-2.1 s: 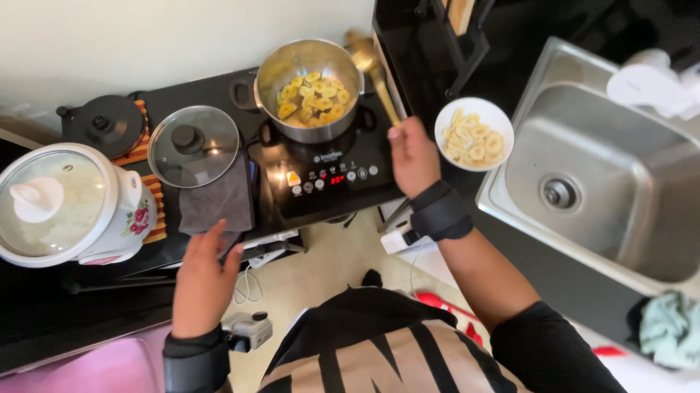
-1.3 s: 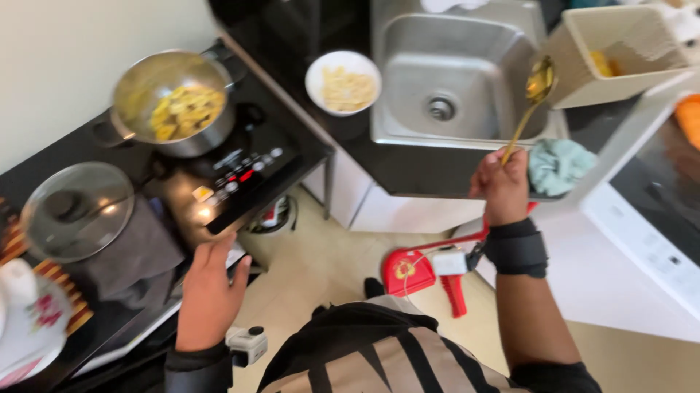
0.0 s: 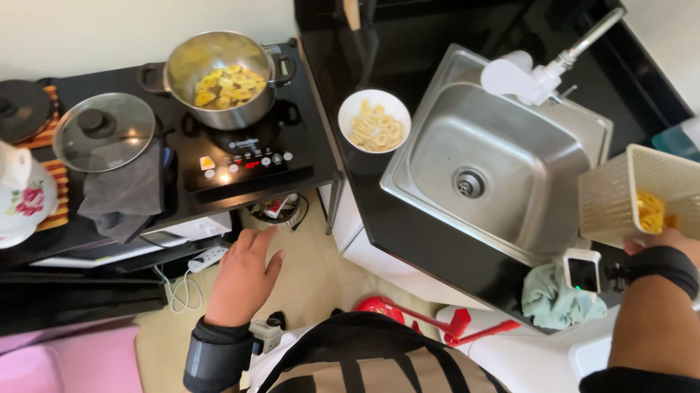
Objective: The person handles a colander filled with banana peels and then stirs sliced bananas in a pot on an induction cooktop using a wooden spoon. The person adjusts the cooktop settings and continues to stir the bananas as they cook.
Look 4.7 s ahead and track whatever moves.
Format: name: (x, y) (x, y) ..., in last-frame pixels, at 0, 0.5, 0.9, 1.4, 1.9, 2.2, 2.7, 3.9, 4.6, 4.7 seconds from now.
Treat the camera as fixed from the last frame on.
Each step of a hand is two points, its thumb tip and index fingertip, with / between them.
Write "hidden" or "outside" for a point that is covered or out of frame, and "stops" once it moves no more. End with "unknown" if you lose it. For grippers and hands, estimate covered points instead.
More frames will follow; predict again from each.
gold metal spoon: hidden hidden hidden hidden hidden (630, 203) (470, 206) (294, 243) (306, 251) (303, 253)
beige perforated plastic colander basket: (645, 199) (618, 201) (602, 202) (607, 199) (612, 195) (548, 191) (408, 210) (294, 217) (291, 217) (296, 221)
left hand: (281, 256)/(273, 227) (270, 262)/(258, 235) (258, 269)/(245, 244) (253, 267)/(239, 242) (305, 236)/(296, 203) (356, 241)/(359, 204) (336, 244)/(334, 229) (226, 260)/(227, 225) stops

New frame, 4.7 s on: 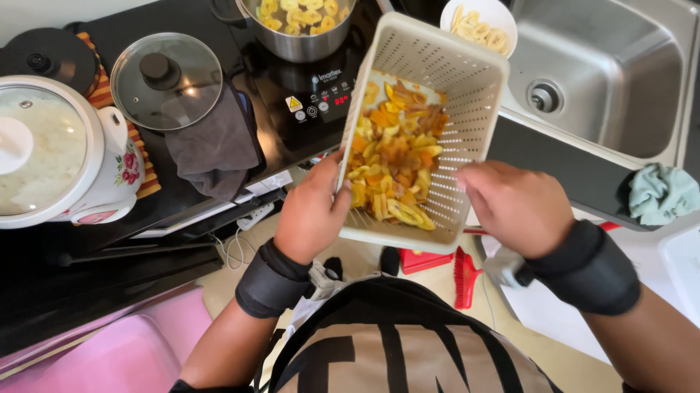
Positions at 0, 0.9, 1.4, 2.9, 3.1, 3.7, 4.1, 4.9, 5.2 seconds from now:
gold metal spoon: (435, 166) (450, 124) (405, 167) (402, 163) (401, 185) (447, 208) (444, 214) (474, 155) (486, 150)
beige perforated plastic colander basket: (420, 133) (422, 138) (425, 136) (440, 137) (436, 136) (434, 139) (432, 134) (432, 134) (437, 137)
left hand: (346, 188)/(342, 152) (348, 188)/(344, 154) (346, 188)/(345, 149) (357, 186)/(354, 148) (354, 185)/(351, 147) (349, 186)/(347, 149) (344, 179)/(333, 173) (342, 179)/(321, 186) (343, 180)/(322, 189)
right hand: (467, 187)/(463, 183) (482, 128)/(476, 127) (439, 180)/(431, 171) (432, 179)/(427, 169) (443, 198)/(426, 183) (500, 228)/(478, 206) (500, 240)/(469, 219) (523, 190)/(506, 171) (534, 185)/(521, 166)

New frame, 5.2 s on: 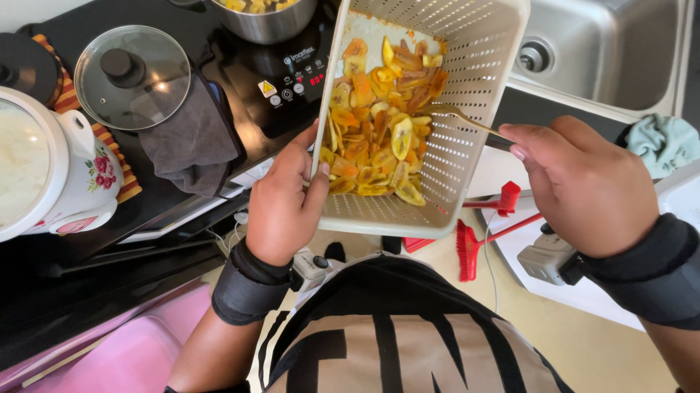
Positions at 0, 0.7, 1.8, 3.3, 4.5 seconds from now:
gold metal spoon: (468, 120) (445, 156) (438, 143) (494, 134) (495, 131)
beige perforated plastic colander basket: (416, 111) (422, 111) (426, 108) (495, 111) (496, 113)
left hand: (322, 167)/(301, 178) (330, 167)/(309, 176) (339, 171)/(317, 178) (423, 135)/(405, 131) (418, 140)/(420, 119)
right hand: (522, 153)/(506, 134) (497, 198)/(473, 167) (478, 177)/(459, 147) (526, 169)/(521, 158) (520, 165)/(512, 146)

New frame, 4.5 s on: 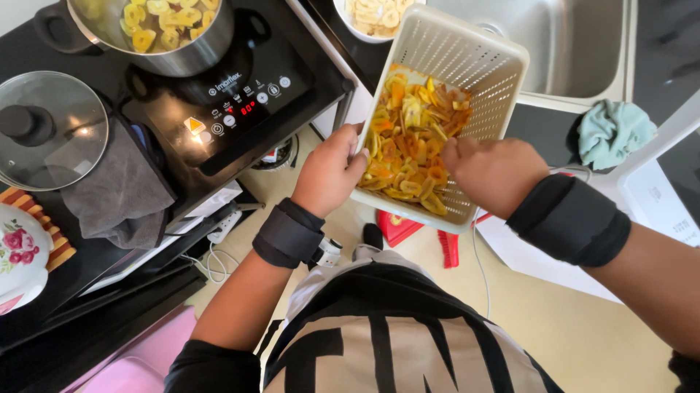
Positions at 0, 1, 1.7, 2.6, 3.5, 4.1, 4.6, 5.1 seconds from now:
gold metal spoon: (440, 135) (470, 106) (457, 108) (431, 131) (455, 125) (471, 120) (445, 134) (461, 148)
left hand: (364, 155)/(362, 133) (362, 156)/(359, 131) (361, 156)/(355, 138) (362, 155)/(357, 131) (361, 157)/(356, 135) (361, 157)/(358, 133) (362, 157)/(356, 136) (362, 156)/(350, 147)
right hand: (469, 168)/(459, 148) (503, 129)/(504, 122) (488, 117)/(479, 113) (467, 155)/(460, 146) (445, 153)/(444, 144) (514, 135)/(507, 130) (471, 138)/(466, 133) (501, 156)/(478, 149)

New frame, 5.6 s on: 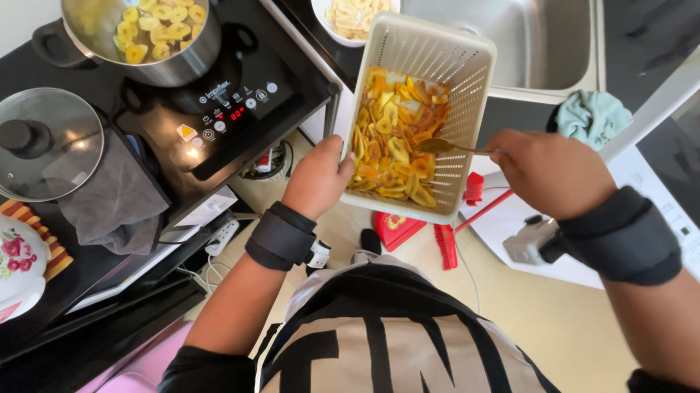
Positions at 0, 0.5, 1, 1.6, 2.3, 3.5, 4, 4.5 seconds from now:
gold metal spoon: (459, 148) (450, 151) (462, 174) (488, 199) (656, 109) outside outside hidden
beige perforated plastic colander basket: (418, 118) (424, 117) (433, 126) (506, 121) (620, 78) (698, 26) (677, 25) hidden
left hand: (352, 157)/(337, 156) (355, 158)/(344, 157) (365, 162)/(350, 162) (425, 146)/(412, 138) (597, 52)/(585, 45) (683, 33)/(678, 2) (470, 89)/(449, 66) (209, 182)/(186, 162)
right hand: (498, 156)/(494, 152) (477, 173)/(478, 172) (504, 202)/(497, 180) (504, 221)/(519, 233) (674, 139)/(681, 159) outside outside unknown

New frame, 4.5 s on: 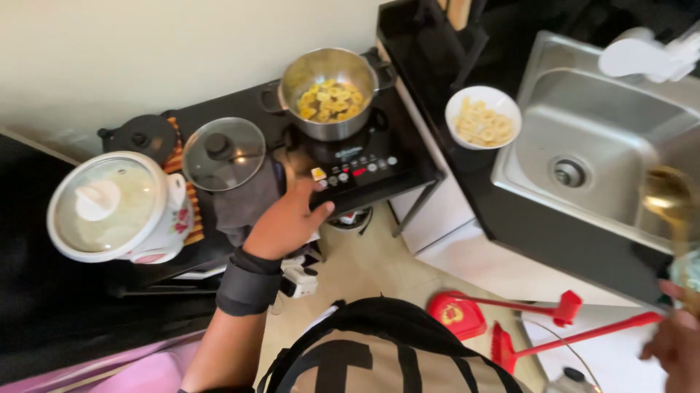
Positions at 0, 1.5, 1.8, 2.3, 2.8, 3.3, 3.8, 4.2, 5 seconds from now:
gold metal spoon: hidden (362, 75) (358, 71) (347, 97) (349, 69) (349, 81) (331, 100) (344, 85) (354, 66)
left hand: (331, 211)/(318, 191) (265, 142)/(244, 117) (268, 150)/(247, 132) (282, 158)/(261, 140) (275, 158)/(256, 143) (273, 158)/(256, 146) (275, 162)/(259, 152) stops

